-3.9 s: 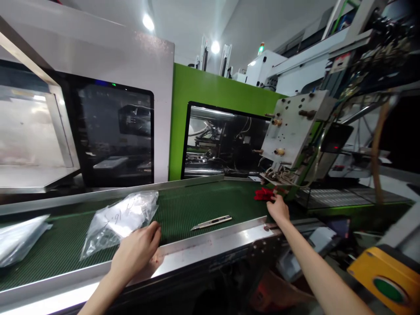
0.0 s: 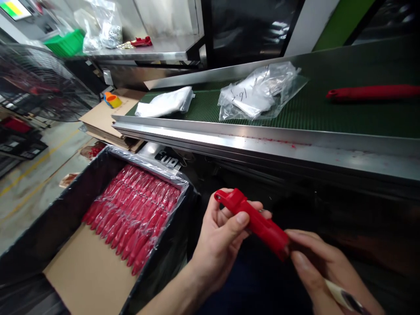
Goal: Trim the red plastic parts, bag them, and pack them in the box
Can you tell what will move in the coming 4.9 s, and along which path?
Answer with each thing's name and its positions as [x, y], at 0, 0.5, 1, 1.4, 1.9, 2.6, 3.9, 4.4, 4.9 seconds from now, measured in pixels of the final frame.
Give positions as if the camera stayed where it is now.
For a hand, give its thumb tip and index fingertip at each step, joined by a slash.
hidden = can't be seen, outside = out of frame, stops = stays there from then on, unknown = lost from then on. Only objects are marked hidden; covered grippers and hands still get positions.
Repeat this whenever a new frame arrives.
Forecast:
red plastic handle shell: [253, 222] [253, 221] [264, 213] [266, 210] [276, 212] [274, 216] hidden hidden hidden
cream-handled trimming knife: [341, 296] [327, 303] [362, 304] [369, 291] [383, 275] [367, 265] hidden hidden [406, 264]
left hand: [248, 214]/[236, 199] [238, 206]/[236, 194] [241, 207]/[243, 192] [245, 210]/[246, 194] [250, 213]/[242, 187] [249, 214]/[242, 197] unknown
right hand: [299, 254]/[289, 235] [282, 269]/[278, 260] [306, 260]/[297, 250] [310, 249]/[302, 240] [323, 248]/[316, 228] [326, 241]/[312, 220] unknown

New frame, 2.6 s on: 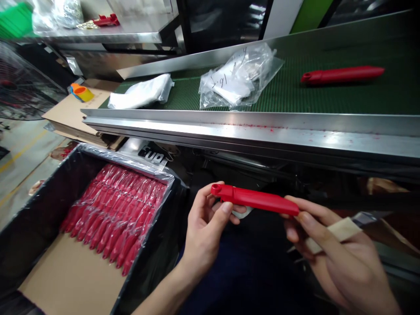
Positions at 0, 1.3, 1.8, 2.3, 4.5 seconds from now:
red plastic handle shell: [255, 199] hidden hidden hidden [233, 244]
cream-handled trimming knife: [335, 234] hidden hidden [379, 229] hidden

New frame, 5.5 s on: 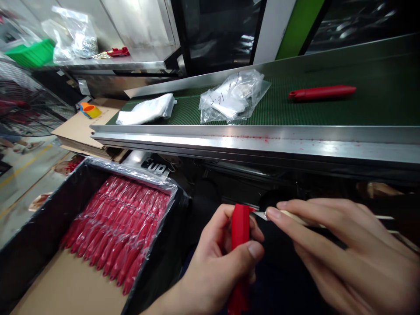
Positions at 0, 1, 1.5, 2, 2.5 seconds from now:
red plastic handle shell: [240, 255] [230, 260] [226, 261] [228, 269] [223, 276]
cream-handled trimming knife: [305, 220] [287, 220] [286, 221] [289, 226] [283, 224]
left hand: [265, 243]/[254, 232] [243, 238]/[246, 226] [238, 242]/[246, 228] [226, 230]/[254, 236] [220, 232]/[262, 245]
right hand: [301, 235]/[271, 218] [288, 234]/[262, 220] [281, 232]/[257, 219] [285, 237]/[259, 225] [283, 233]/[258, 225]

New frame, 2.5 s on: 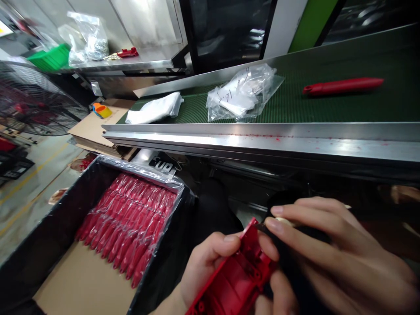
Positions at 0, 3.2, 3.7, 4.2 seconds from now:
red plastic handle shell: [231, 278] [339, 62] [335, 116] [335, 116]
red plastic handle shell: [343, 87] [343, 87] [364, 53] [285, 228]
cream-handled trimming knife: [299, 228] hidden hidden [389, 221]
left hand: [229, 234]/[274, 249] [351, 78]/[349, 64] [370, 62]/[382, 38] [315, 209]/[298, 194]

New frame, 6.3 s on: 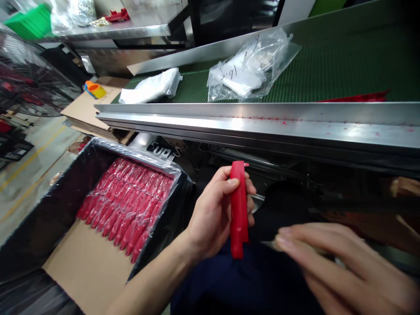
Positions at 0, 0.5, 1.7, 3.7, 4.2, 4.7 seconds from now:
red plastic handle shell: [239, 209] [250, 242] [251, 246] [250, 261] [232, 205] [217, 196]
cream-handled trimming knife: [315, 252] [327, 210] [330, 209] hidden hidden [296, 206]
left hand: [239, 180]/[245, 178] [268, 198]/[263, 214] [276, 213]/[274, 217] [257, 212]/[286, 244] [225, 164]/[249, 163] [214, 156]/[232, 151]
right hand: [310, 263]/[278, 248] [310, 220]/[290, 205] [313, 220]/[291, 205] unknown

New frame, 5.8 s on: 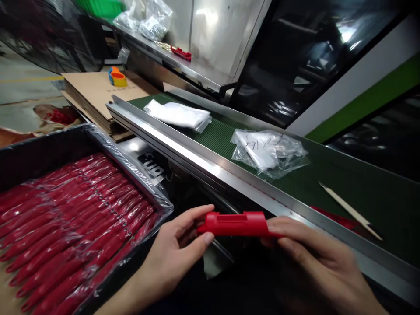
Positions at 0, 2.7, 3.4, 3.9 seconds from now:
red plastic handle shell: [238, 226] [230, 258] [251, 282] [274, 295]
small clear plastic sleeve: hidden [258, 254] [306, 279] [256, 251]
left hand: [215, 230]/[213, 209] [267, 281]/[239, 230] [237, 282]/[247, 246] [231, 244]/[226, 246]
right hand: [281, 241]/[270, 232] [261, 254]/[265, 282] [261, 295]/[253, 290] outside

